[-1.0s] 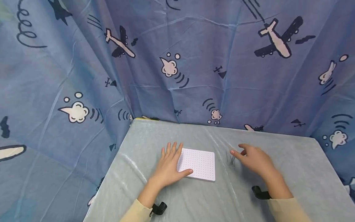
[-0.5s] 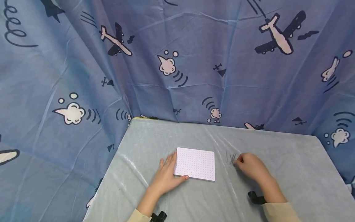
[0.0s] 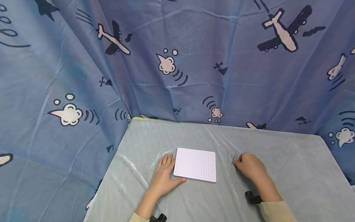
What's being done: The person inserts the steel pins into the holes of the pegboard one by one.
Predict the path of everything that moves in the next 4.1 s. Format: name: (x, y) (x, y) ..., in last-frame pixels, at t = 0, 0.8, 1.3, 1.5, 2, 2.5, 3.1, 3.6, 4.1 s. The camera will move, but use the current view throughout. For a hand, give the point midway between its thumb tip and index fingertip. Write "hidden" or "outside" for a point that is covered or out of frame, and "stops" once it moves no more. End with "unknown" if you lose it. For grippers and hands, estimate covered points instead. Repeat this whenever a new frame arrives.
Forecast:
thin steel pin: hidden (237, 164) (235, 159) (230, 159) (209, 158) (191, 158) (186, 158) stops
right hand: (242, 165) (247, 166) (243, 160) (238, 158) (216, 156) (198, 156) (193, 157) stops

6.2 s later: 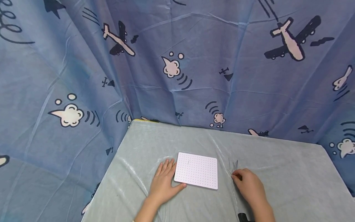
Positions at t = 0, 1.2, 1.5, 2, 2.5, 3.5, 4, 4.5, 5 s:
thin steel pin: (232, 175) (236, 172) (229, 163) (212, 170) stops
right hand: (238, 176) (246, 171) (236, 167) (219, 171) (218, 172) (217, 172) (226, 171) (240, 170) (244, 172)

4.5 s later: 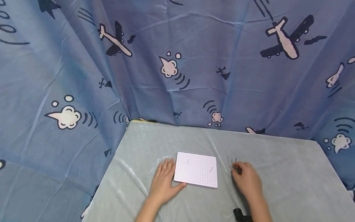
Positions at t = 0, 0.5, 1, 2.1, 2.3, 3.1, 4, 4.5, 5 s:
thin steel pin: hidden hidden hidden (231, 167) (231, 168) (229, 171) (197, 166) (189, 168) (189, 169)
right hand: (238, 167) (242, 169) (242, 171) (239, 169) (240, 170) (239, 170) (203, 167) (196, 169) (195, 169)

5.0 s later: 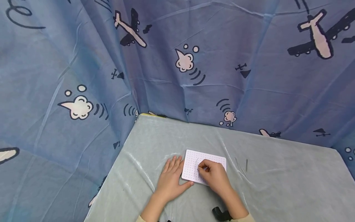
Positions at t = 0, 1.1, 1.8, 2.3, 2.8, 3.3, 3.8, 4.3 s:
right hand: (205, 169) (206, 170) (237, 160) (255, 163) (253, 171) (251, 174) (253, 175) (256, 175)

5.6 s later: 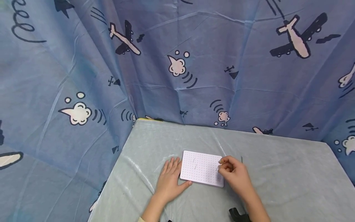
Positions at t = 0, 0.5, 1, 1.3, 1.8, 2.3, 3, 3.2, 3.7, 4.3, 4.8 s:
thin steel pin: (219, 164) (204, 166) (201, 166) stops
right hand: (226, 167) (211, 166) (208, 167) (207, 167) (206, 167) (207, 167) (219, 163) (229, 161) (243, 163) (249, 169) (249, 171)

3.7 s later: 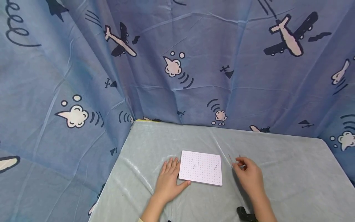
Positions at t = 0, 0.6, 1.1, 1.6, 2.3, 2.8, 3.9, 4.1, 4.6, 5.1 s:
thin steel pin: hidden hidden (239, 169) (238, 171) (239, 171) (238, 165) (202, 166) stops
right hand: (240, 161) (246, 167) (246, 169) (247, 170) (249, 172) (244, 166) (208, 167) stops

